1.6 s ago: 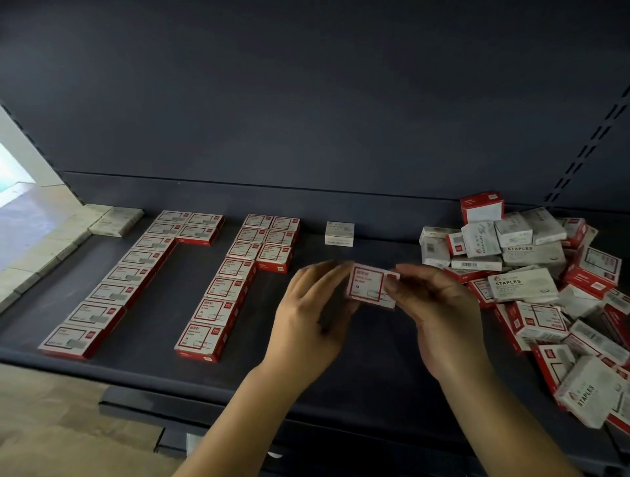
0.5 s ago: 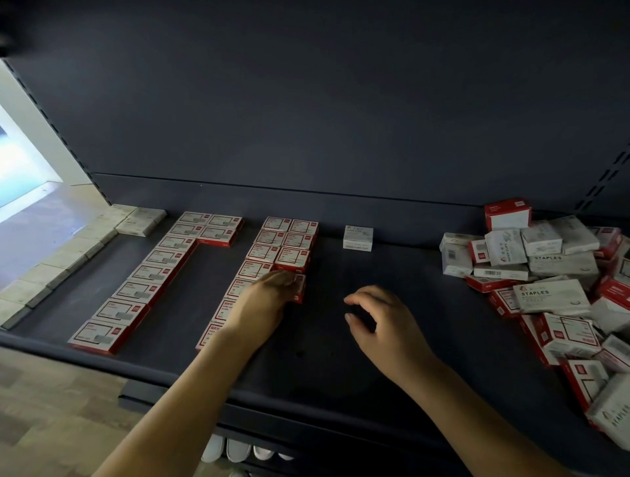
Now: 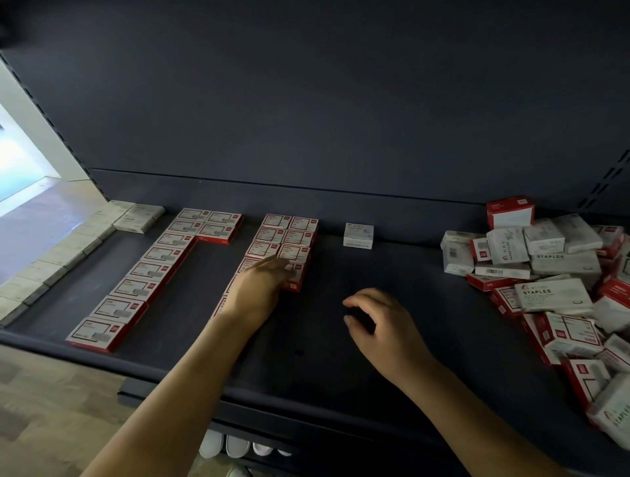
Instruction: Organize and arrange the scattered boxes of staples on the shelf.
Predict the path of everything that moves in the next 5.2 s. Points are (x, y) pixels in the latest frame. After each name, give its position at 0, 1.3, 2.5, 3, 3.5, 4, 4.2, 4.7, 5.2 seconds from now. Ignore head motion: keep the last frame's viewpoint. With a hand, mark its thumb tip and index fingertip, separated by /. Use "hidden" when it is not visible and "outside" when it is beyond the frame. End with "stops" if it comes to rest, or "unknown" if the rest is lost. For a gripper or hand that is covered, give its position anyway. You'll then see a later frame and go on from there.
white staples box: (553, 296) (556, 296) (433, 279) (386, 281) (291, 264) (127, 250) (98, 256) (102, 240) (114, 243)
left hand: (275, 284)/(293, 267) (445, 316)/(458, 303) (406, 274)/(413, 279) (361, 280)/(382, 281) (272, 266)/(290, 261) (131, 281)/(142, 237) (112, 280)/(119, 249) (98, 248)/(114, 237) (115, 244)/(128, 240)
right hand: (345, 315)/(341, 300) (545, 296)/(526, 259) (420, 302)/(426, 262) (379, 300)/(386, 259) (295, 281)/(307, 243) (156, 272)/(162, 225) (117, 275)/(117, 224) (89, 255)/(87, 216) (83, 255)/(89, 222)

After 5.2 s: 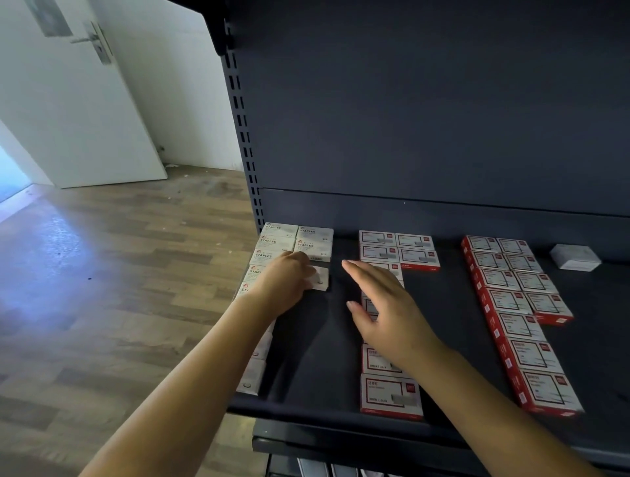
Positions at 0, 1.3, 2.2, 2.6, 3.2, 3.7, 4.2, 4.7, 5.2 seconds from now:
left hand: (309, 277)/(312, 270) (438, 294)/(439, 252) outside outside outside outside outside outside outside
right hand: (349, 301)/(342, 259) (435, 310)/(440, 267) outside outside outside outside outside outside outside

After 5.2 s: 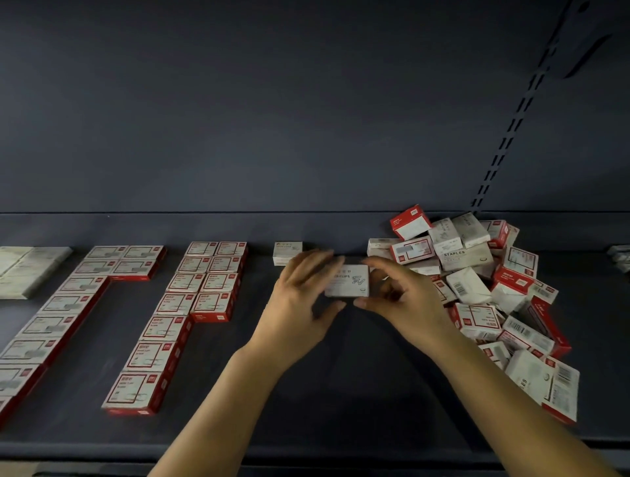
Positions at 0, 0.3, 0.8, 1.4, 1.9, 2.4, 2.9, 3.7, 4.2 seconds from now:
small white paper clip box: (348, 280) (327, 285) (289, 274) (288, 270) (287, 270) (286, 270) stops
small white paper clip box: (445, 237) (445, 237) (445, 237) (445, 237) (445, 237) (445, 237) (444, 231) (353, 280) (315, 301)
left hand: (344, 297)/(342, 254) (326, 296)/(327, 265) (280, 294)/(290, 274) (284, 277)/(291, 261) (283, 275)/(288, 260) (287, 287)/(293, 273) (339, 317)/(348, 310) (317, 304)/(309, 259) (310, 308)/(310, 275)
right hand: (354, 303)/(355, 259) (335, 304)/(333, 263) (333, 301)/(331, 278) (337, 305)/(331, 287) (337, 305)/(331, 289) (365, 283)/(357, 266) (434, 238)/(460, 225) (356, 297)/(371, 263) (322, 313)/(324, 275)

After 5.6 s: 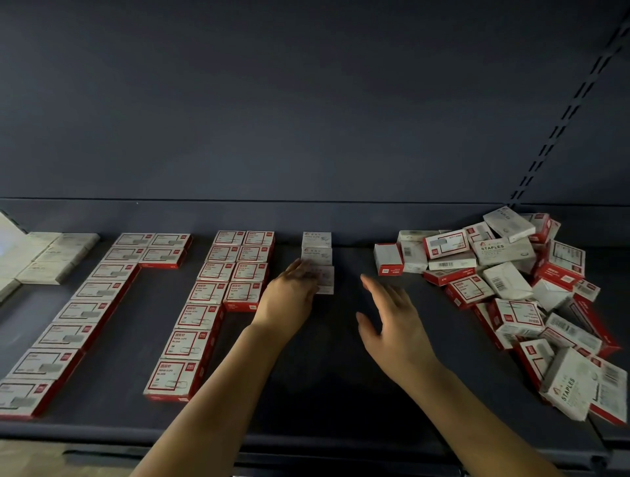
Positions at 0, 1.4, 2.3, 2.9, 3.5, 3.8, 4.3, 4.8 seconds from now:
red and white paper clip box: (388, 259) (381, 261) (386, 276) (359, 294) (336, 298) (302, 307) (258, 338) (236, 320)
left hand: (312, 281)/(320, 274) (313, 283)/(318, 262) (355, 282)/(360, 278) (352, 298)/(348, 282) (327, 297)/(320, 271) (292, 313)/(297, 297) (179, 326)/(181, 304) (178, 336)/(185, 313)
right hand: (356, 318)/(361, 275) (376, 265)/(388, 255) (373, 299)/(379, 247) (368, 304)/(373, 282) (353, 295)/(353, 261) (306, 317)/(316, 273) (266, 364)/(258, 329) (245, 335)/(247, 307)

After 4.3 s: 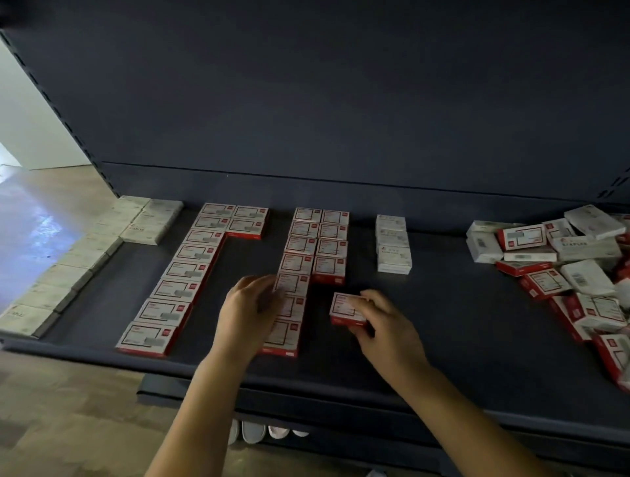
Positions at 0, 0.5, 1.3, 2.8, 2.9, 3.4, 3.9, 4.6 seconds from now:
red and white paper clip box: (348, 309) (326, 291) stops
red and white paper clip box: (545, 283) (545, 283) (545, 283) (536, 286) (537, 281) (554, 284) (498, 301) (340, 315)
left hand: (282, 291)/(280, 272) (281, 300)/(283, 281) (360, 312)/(356, 279) (495, 305)/(486, 276) (501, 302)/(492, 273) (545, 287)/(540, 274) (491, 309)/(487, 292) (278, 305)/(285, 285)
right hand: (351, 333)/(346, 301) (332, 305)/(335, 281) (384, 326)/(386, 300) (533, 292)/(529, 256) (527, 292)/(533, 255) (532, 300)/(556, 260) (496, 323)/(514, 269) (340, 338)/(349, 296)

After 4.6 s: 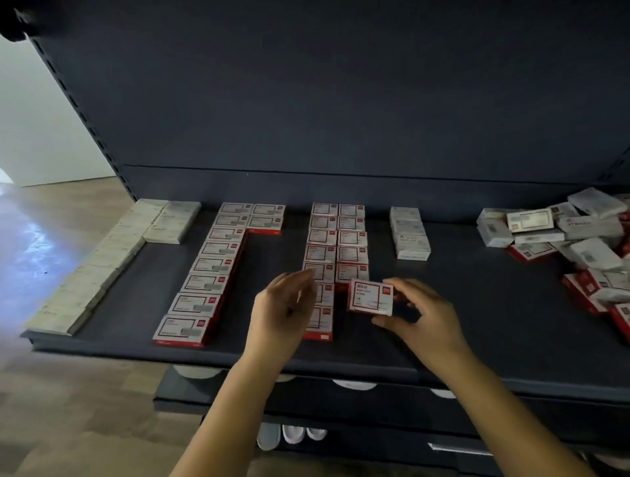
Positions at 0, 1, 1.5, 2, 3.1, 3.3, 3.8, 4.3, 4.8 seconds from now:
red and white paper clip box: (371, 297) (352, 298) stops
red and white paper clip box: (607, 284) (607, 284) (607, 284) (606, 286) (602, 261) (613, 261) (602, 272) (585, 274) (496, 277)
left hand: (313, 288)/(318, 270) (308, 308)/(308, 275) (463, 306)/(451, 282) (580, 316)/(558, 298) (600, 285)/(585, 271) outside/(611, 262) (619, 274)/(601, 240) (614, 285)/(583, 251) (504, 279)/(489, 256)
right hand: (372, 319)/(378, 279) (365, 310)/(372, 279) (489, 317)/(491, 290) (619, 300)/(615, 267) outside/(628, 241) outside outside outside/(606, 261) (539, 283)/(516, 271)

